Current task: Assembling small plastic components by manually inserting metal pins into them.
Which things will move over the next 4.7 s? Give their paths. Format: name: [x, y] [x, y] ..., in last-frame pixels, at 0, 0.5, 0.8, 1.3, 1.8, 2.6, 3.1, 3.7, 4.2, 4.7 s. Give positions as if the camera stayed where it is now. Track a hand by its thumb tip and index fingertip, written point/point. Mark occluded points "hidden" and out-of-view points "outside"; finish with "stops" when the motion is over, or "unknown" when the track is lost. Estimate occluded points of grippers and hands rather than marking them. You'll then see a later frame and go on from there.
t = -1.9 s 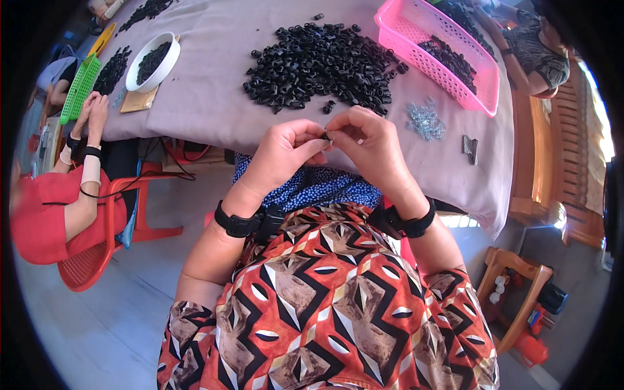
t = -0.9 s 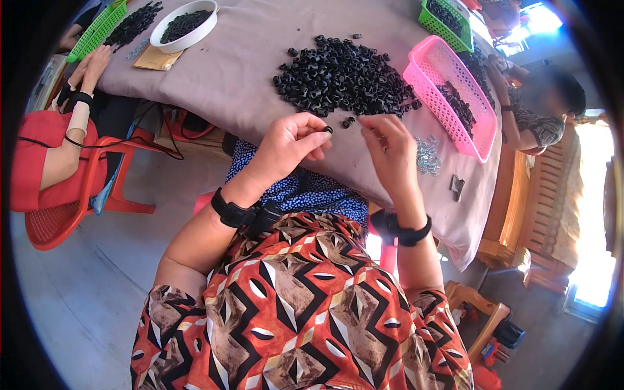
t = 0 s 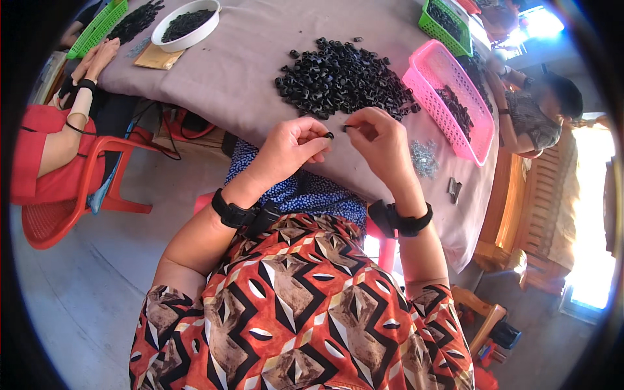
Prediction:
small black plastic part: [329, 136] [329, 137] [327, 135] [326, 126] [331, 128] [348, 146] hidden hidden hidden hidden
small black plastic part: [346, 128] [333, 134] [330, 133] [327, 124] [332, 125] [351, 142] hidden hidden hidden hidden
small black plastic part: hidden hidden hidden hidden hidden hidden [385, 154] [385, 154] [377, 154] [369, 154]
left hand: [327, 140]/[329, 138] [329, 144]/[333, 140] [328, 139]/[333, 137] [322, 130]/[328, 131] [327, 131]/[334, 138] [328, 138]/[329, 153] [319, 135]/[322, 144] [354, 156]/[358, 151] [369, 162]/[374, 149] [364, 157]/[364, 149]
right hand: [353, 132]/[352, 123] [342, 138]/[338, 131] [338, 134]/[331, 129] [322, 141]/[327, 116] [318, 144]/[336, 134] [341, 152]/[356, 139] [425, 141]/[429, 136] [408, 171]/[406, 159] [404, 180]/[403, 168] [406, 188]/[406, 178]

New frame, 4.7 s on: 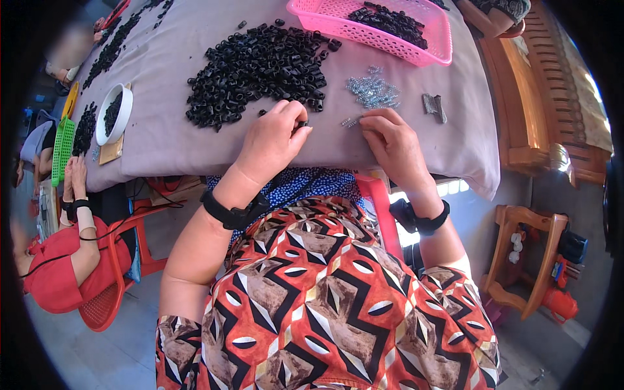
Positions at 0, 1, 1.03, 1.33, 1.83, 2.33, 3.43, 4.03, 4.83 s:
small black plastic part: [302, 124] [269, 138] [269, 138] [262, 141] [255, 135] [256, 134] [247, 134] stops
small black plastic part: [262, 113] [262, 113] [262, 113] [262, 113] [262, 113] [279, 107] [251, 129] [247, 127] [252, 127]
small metal pin: [353, 122] [301, 136] [292, 136] [267, 136] hidden hidden hidden hidden hidden
left hand: [305, 128]/[301, 120] [263, 142]/[272, 131] [264, 142]/[274, 132] [263, 145]/[270, 135] [260, 138]/[265, 132] [262, 138]/[266, 130] [253, 136]/[263, 133] [244, 133]/[254, 130] [246, 131]/[266, 134]
right hand: [369, 134]/[364, 123] [310, 137]/[313, 131] [299, 138]/[302, 132] [275, 140]/[273, 133] [275, 125]/[262, 114] [279, 110]/[272, 104] [259, 129]/[254, 125] [245, 149]/[241, 124] [249, 146]/[248, 127]

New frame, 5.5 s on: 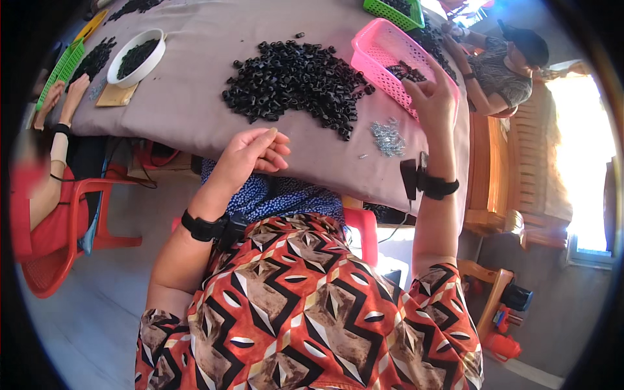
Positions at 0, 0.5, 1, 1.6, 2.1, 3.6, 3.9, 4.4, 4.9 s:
small black plastic part: hidden hidden hidden [289, 129] [288, 129] [273, 134] [273, 133] [275, 137] [281, 140]
small metal pin: [363, 156] [363, 156] [362, 152] [359, 148] [329, 144] hidden hidden hidden hidden
left hand: [272, 129]/[285, 142] [275, 135]/[284, 142] [263, 117]/[260, 100] [259, 130]/[260, 119] [288, 133]/[293, 123] [273, 139]/[278, 138] [273, 137]/[278, 136] [277, 144]/[282, 140] [280, 146]/[286, 147]
right hand: [404, 82]/[414, 68] [364, 155]/[368, 150] [363, 156]/[366, 152] [360, 151]/[359, 149] [330, 148]/[330, 146] [294, 127]/[290, 120] [284, 131]/[283, 123] [280, 132]/[278, 127] [287, 136]/[284, 131]

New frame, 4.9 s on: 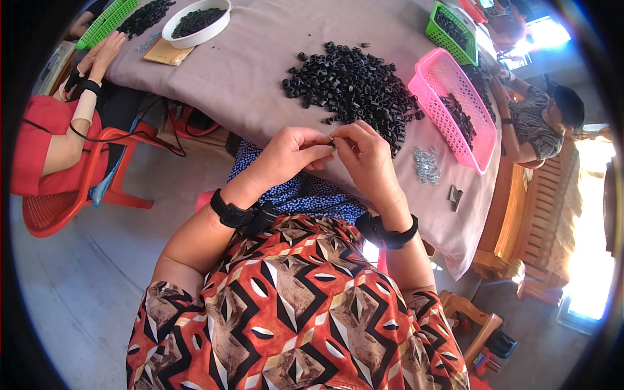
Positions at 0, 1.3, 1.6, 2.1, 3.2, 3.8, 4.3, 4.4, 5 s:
small black plastic part: [331, 142] [327, 135] [324, 137] [365, 133] hidden hidden hidden hidden hidden
small black plastic part: [333, 140] [329, 134] [327, 137] [368, 131] hidden hidden hidden hidden hidden
small black plastic part: hidden hidden hidden hidden [386, 152] [385, 153] [380, 146] [380, 144] [375, 140]
left hand: [330, 149]/[334, 150] [326, 138]/[333, 146] [326, 141]/[331, 154] [325, 141]/[325, 157] [338, 149]/[342, 147] [381, 160]/[391, 151] [379, 149]/[387, 143] [379, 147]/[386, 141] [377, 146]/[381, 140]
right hand: [340, 141]/[338, 135] [314, 153]/[329, 133] [312, 156]/[329, 143] [358, 140]/[370, 121] [411, 178]/[412, 175] [414, 190]/[416, 184] [413, 190]/[413, 184] [415, 190]/[414, 184] [405, 188]/[410, 183]

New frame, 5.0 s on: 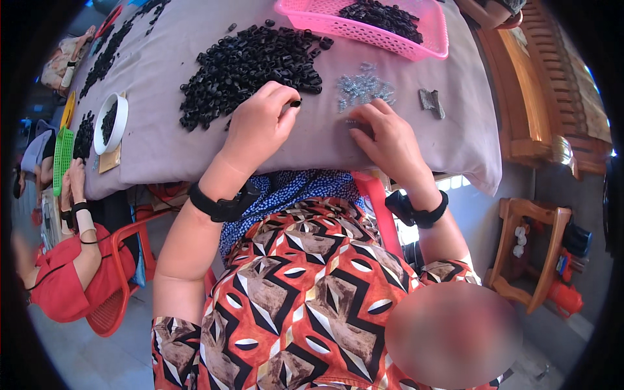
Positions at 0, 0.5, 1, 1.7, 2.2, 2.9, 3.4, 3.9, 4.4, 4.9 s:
small black plastic part: [295, 103] [280, 137] [271, 153] [267, 141] [269, 141] [260, 140] [261, 140] [267, 137] [261, 133] [259, 120]
small black plastic part: hidden [292, 103] [292, 103] [304, 99] [311, 97] [248, 142] [252, 141] [259, 138] [254, 134] [255, 122]
small metal pin: [350, 121] [303, 129] [266, 152] hidden hidden hidden hidden hidden hidden hidden
left hand: [295, 109]/[295, 101] [276, 145]/[277, 136] [265, 160]/[266, 151] [263, 150]/[268, 146] [265, 149]/[269, 146] [263, 149]/[267, 148] [262, 149]/[267, 148] [265, 148]/[272, 145] [257, 141]/[263, 145] [256, 123]/[264, 125]
right hand: [359, 129]/[361, 120] [314, 131]/[317, 125] [277, 157]/[274, 149] [310, 94]/[311, 90] [315, 101]/[313, 93] [255, 143]/[254, 139] [258, 140]/[259, 138] [265, 137]/[264, 135] [261, 135]/[257, 133] [262, 130]/[254, 118]

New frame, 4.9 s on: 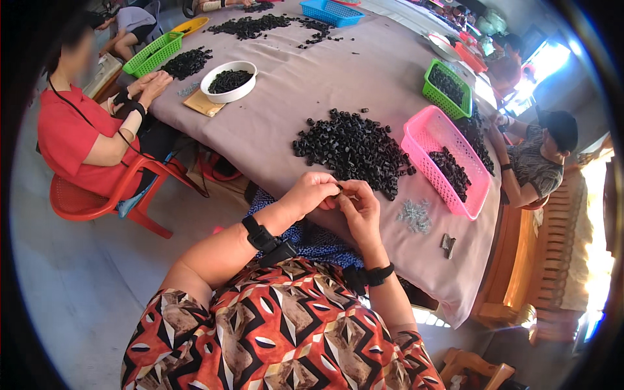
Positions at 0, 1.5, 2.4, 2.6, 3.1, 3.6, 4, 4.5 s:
left hand: [339, 188]/[341, 194] [340, 186]/[341, 198] [340, 188]/[338, 200] [338, 187]/[339, 199] [337, 183]/[338, 195] [308, 156]/[315, 160] [312, 160]/[317, 163] [315, 156]/[319, 158]
right hand: [340, 196]/[341, 184] [330, 195]/[337, 185] [332, 197]/[338, 184] [330, 196]/[338, 185] [335, 193]/[342, 181] [443, 170]/[461, 159] [438, 177]/[439, 180] [450, 176]/[450, 179]

